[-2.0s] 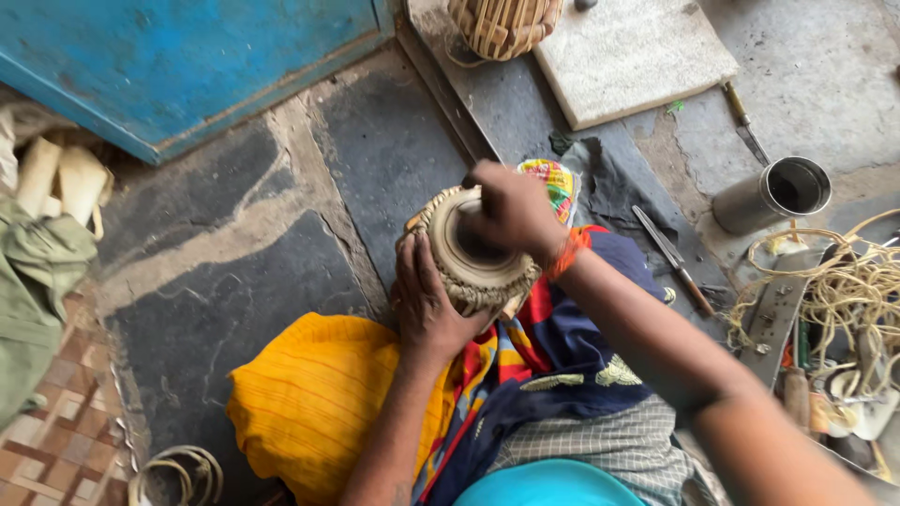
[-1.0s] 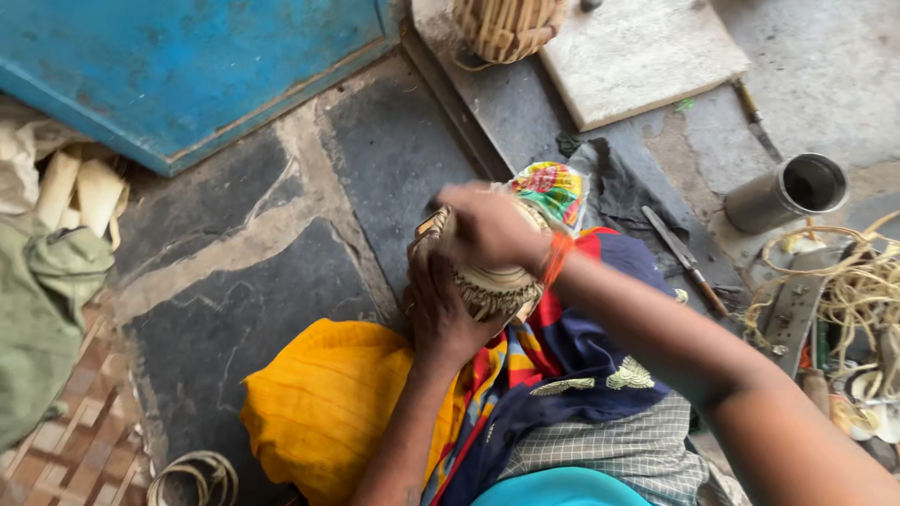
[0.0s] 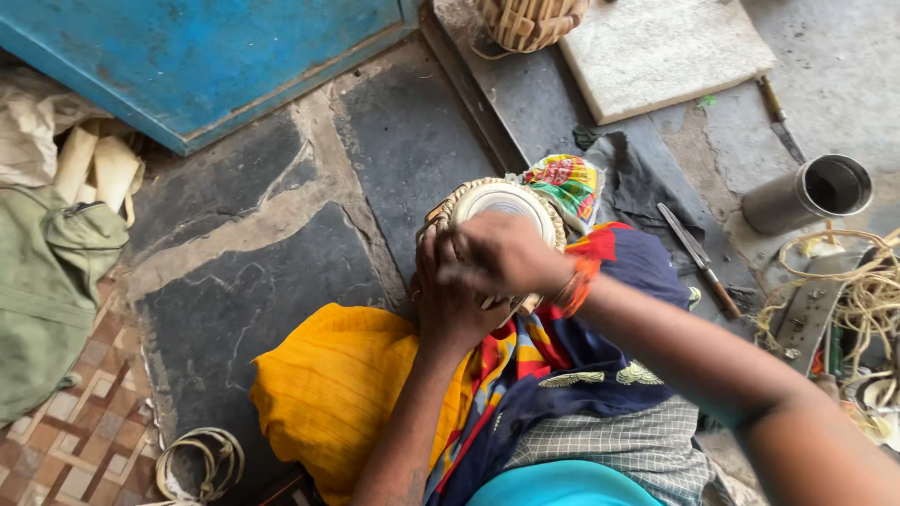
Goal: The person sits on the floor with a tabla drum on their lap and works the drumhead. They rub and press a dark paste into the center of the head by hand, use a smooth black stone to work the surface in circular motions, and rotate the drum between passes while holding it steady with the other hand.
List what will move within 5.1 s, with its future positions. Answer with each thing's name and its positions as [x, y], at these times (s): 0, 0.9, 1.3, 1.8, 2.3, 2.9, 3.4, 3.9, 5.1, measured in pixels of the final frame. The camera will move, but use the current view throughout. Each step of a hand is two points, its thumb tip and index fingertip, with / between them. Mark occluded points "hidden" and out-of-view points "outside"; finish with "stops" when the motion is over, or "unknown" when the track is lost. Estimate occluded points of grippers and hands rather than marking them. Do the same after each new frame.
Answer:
small tabla drum: [492, 245] [490, 251] [490, 246] [485, 260] [479, 262] [456, 278] [467, 310] [453, 328] [447, 304]
smooth black stone: outside outside outside outside outside outside outside [622, 19] hidden
left hand: [521, 297]/[452, 228] [519, 300]/[450, 227] [512, 303]/[439, 235] [513, 304]/[444, 239] [502, 321]/[419, 262] [484, 285]/[451, 249] [484, 319]/[469, 292] [468, 333]/[457, 312] [456, 282]/[458, 280]
right hand: [466, 239]/[472, 220] [456, 233]/[463, 210] [470, 247]/[461, 218] [430, 231]/[441, 205] [438, 264]/[428, 243] [440, 244]/[430, 190] [595, 45]/[616, 10] [617, 43]/[617, 28] [637, 95]/[680, 113]

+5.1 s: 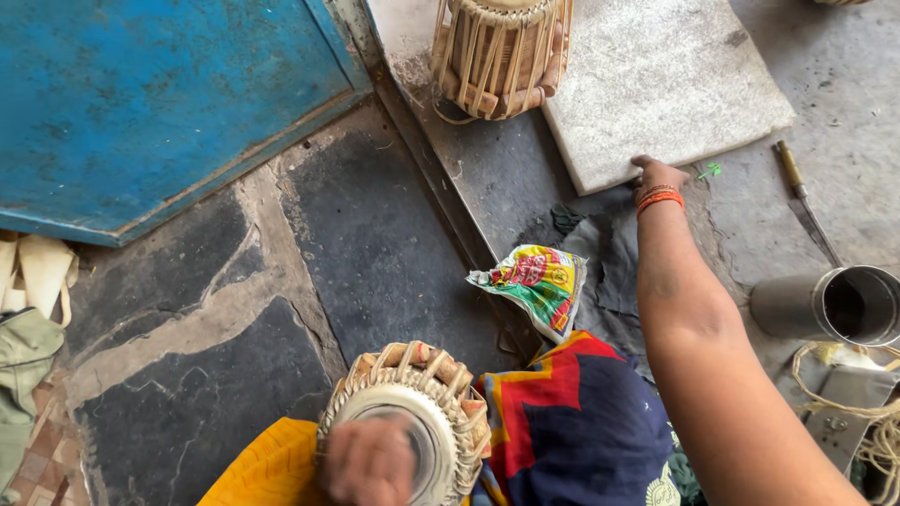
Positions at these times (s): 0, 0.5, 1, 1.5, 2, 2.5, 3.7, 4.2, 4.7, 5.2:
small tabla drum: [404, 426] [411, 423] [438, 385] [456, 375] [415, 413] [387, 328] [422, 353] [417, 370] [428, 371] [407, 439]
square white stone slab: [661, 82] [737, 56] [724, 215] [633, 159] [406, 207] [402, 327] [393, 332] stops
smooth black stone: hidden hidden hidden [390, 396] outside [372, 412] [432, 478] [434, 480] [490, 494] hidden
left hand: [402, 429]/[405, 424] [427, 416]/[429, 399] [379, 423]/[343, 376] [423, 430]/[402, 358] [384, 441]/[383, 408] [376, 346]/[370, 345] [420, 410]/[430, 407] [420, 413]/[431, 418] [465, 433]/[476, 432] outside/[431, 480]
right hand: [634, 146]/[684, 163] [716, 128]/[736, 117] [838, 339]/[848, 301] [731, 277]/[746, 233] [508, 241]/[503, 216] [484, 320]/[496, 294] [491, 402]/[499, 311] [467, 416]/[439, 366] [476, 323]/[459, 296] [483, 451]/[476, 350]

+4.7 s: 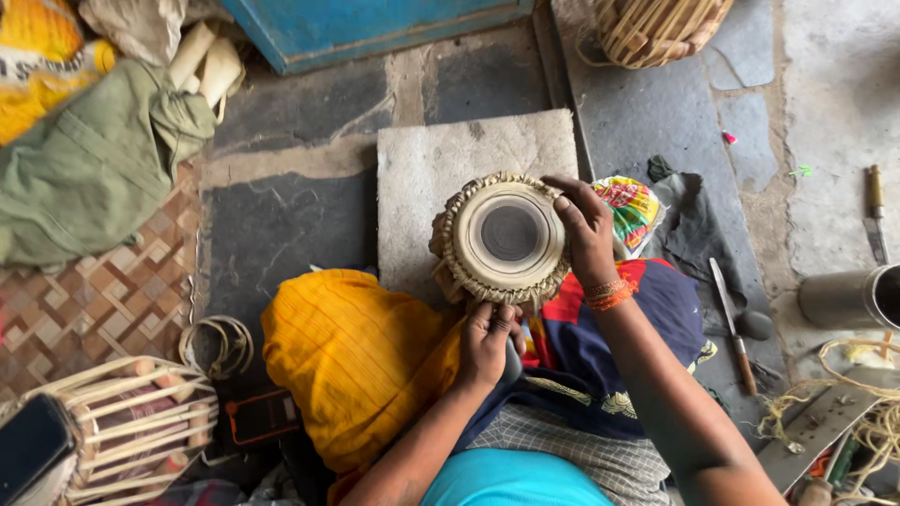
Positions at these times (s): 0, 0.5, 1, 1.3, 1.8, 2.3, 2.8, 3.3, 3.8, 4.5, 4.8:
small tabla drum: [502, 239] [510, 231] [513, 236] [478, 225] [477, 230] [500, 247] [501, 247] [508, 251] [500, 244] [510, 232] [513, 237]
smooth black stone: [510, 363] hidden hidden hidden hidden hidden hidden hidden hidden [425, 237] [427, 234]
left hand: [507, 308]/[514, 315] [492, 315]/[494, 300] [506, 170]/[509, 163] [501, 169]/[488, 164] [495, 150]/[496, 150] [565, 211]/[561, 205] [591, 219]/[580, 210] [578, 201]/[562, 192] [564, 190]/[543, 183] [462, 195]/[469, 206] [462, 189]/[470, 203]
right hand: [562, 204]/[551, 185] [569, 252]/[584, 186] [523, 286]/[550, 221] [492, 281]/[527, 194] [488, 286]/[538, 197] [527, 318]/[572, 231] [533, 305]/[576, 228] [534, 311]/[574, 224] [529, 299]/[567, 212] [506, 320]/[510, 235] [538, 317]/[555, 238]

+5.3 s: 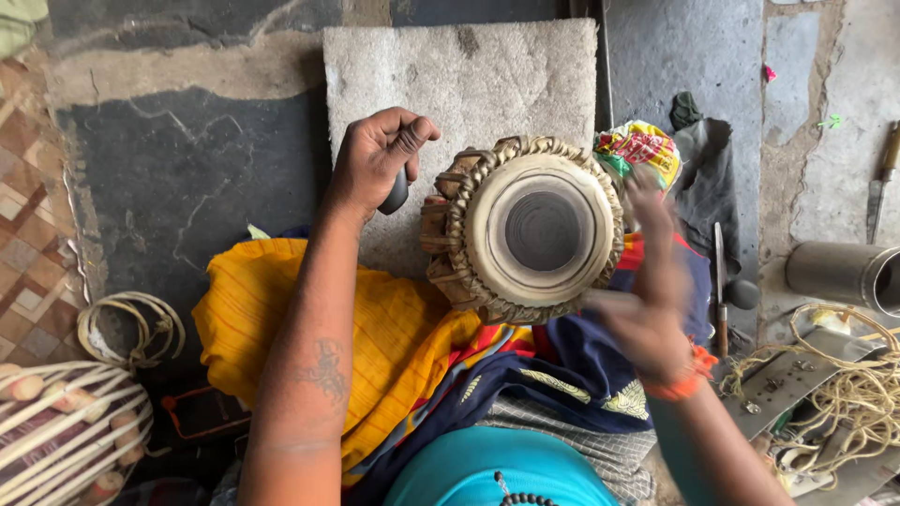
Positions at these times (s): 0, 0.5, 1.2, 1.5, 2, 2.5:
right hand: [571, 297]/[587, 201] [576, 300]/[589, 209] [616, 348]/[637, 240] [578, 365]/[574, 284] [552, 359]/[564, 285] [593, 365]/[614, 249]

